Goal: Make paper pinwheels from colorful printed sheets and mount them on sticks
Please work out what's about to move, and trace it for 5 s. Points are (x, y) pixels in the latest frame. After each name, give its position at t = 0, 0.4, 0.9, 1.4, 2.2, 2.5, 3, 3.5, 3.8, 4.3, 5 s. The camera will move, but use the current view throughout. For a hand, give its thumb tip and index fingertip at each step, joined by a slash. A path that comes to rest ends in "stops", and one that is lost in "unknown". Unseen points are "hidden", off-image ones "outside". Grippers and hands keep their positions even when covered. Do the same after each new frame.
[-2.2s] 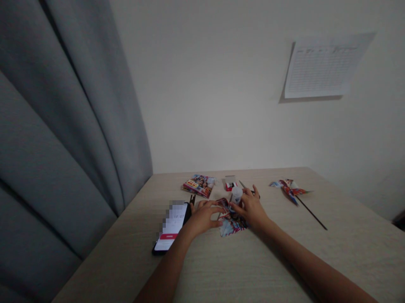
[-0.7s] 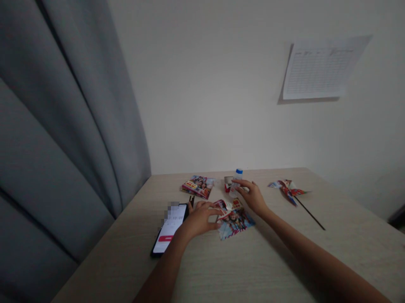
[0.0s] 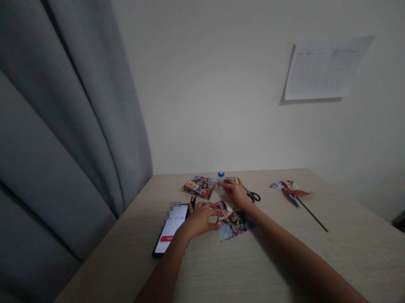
right hand: (226, 188)/(217, 183) (232, 196)/(224, 192) (240, 231)/(235, 228) (239, 232)/(234, 226) (236, 216)/(235, 216) (236, 213)/(237, 214) (236, 213)/(233, 214) (236, 214)/(231, 212) (236, 214)/(231, 213) (236, 215)/(231, 213) (235, 218)/(231, 213)

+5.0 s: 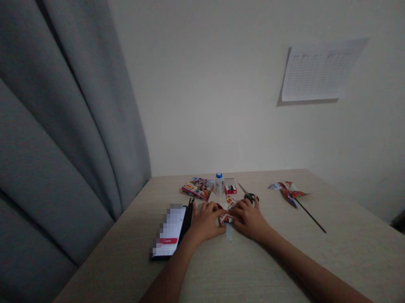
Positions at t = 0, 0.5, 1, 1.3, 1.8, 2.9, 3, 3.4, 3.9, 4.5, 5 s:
left hand: (226, 229)/(228, 213) (225, 229)/(228, 213) (226, 229)/(229, 214) (226, 228)/(228, 213) (227, 230)/(230, 214) (229, 232)/(230, 213) (229, 232)/(230, 214) (228, 233)/(226, 210) (219, 231)/(224, 204) (213, 219)/(215, 202) (211, 222)/(212, 207)
right hand: (233, 219)/(230, 215) (233, 221)/(229, 214) (234, 222)/(230, 214) (233, 221)/(229, 215) (233, 220)/(229, 215) (234, 222)/(229, 215) (234, 221)/(229, 215) (234, 219)/(230, 212) (242, 217)/(234, 209) (242, 207)/(234, 198) (228, 193)/(216, 186)

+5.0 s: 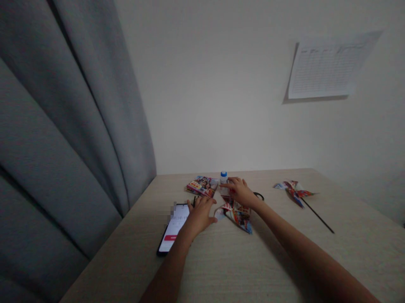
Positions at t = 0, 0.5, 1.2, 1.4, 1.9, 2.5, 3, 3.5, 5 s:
clear glue bottle with blue cap: (223, 183) (232, 178) (244, 191) (241, 195) (236, 196) (236, 195) (247, 190) (247, 191) (223, 183)
left hand: (215, 220)/(217, 205) (214, 215)/(215, 202) (226, 221)/(230, 211) (227, 223)/(231, 211) (227, 224)/(231, 213) (226, 224)/(230, 215) (226, 224)/(230, 215) (224, 226)/(229, 216) (223, 223)/(225, 219)
right hand: (232, 192)/(220, 185) (240, 186)/(228, 177) (239, 195)/(245, 198) (238, 197)/(243, 199) (233, 201)/(236, 200) (233, 201)/(238, 200) (246, 187)/(247, 180) (249, 189)/(243, 184) (220, 182)/(225, 185)

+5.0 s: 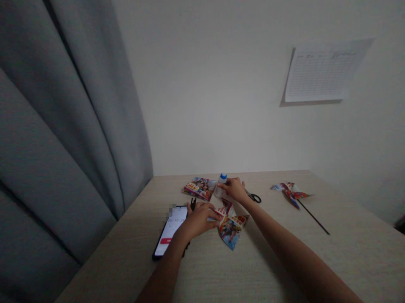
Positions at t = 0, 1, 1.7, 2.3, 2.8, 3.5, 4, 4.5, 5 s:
left hand: (220, 225)/(222, 221) (224, 225)/(225, 219) (225, 225)/(225, 220) (223, 223)/(224, 219) (223, 222)/(224, 219) (223, 220)/(224, 219) (223, 218)/(224, 214) (226, 218)/(228, 216) (226, 219)/(229, 216)
right hand: (218, 184)/(222, 186) (239, 225)/(236, 223) (242, 230)/(233, 228) (236, 223)/(235, 226) (234, 220)/(233, 216) (234, 220)/(230, 217) stops

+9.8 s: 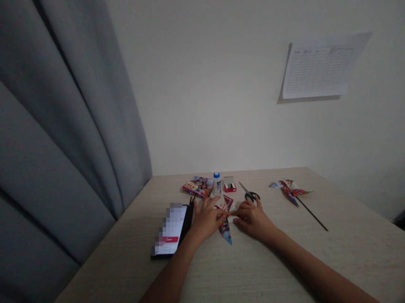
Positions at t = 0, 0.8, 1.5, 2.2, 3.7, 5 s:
left hand: (225, 217)/(228, 215) (223, 215)/(226, 206) (221, 213)/(224, 208) (219, 213)/(222, 207) (222, 212)/(222, 208) (223, 209)/(223, 207)
right hand: (235, 220)/(231, 217) (240, 196)/(235, 195) (232, 184)/(231, 186) (233, 187)/(233, 189) (233, 204)/(231, 204) (232, 214)/(230, 213)

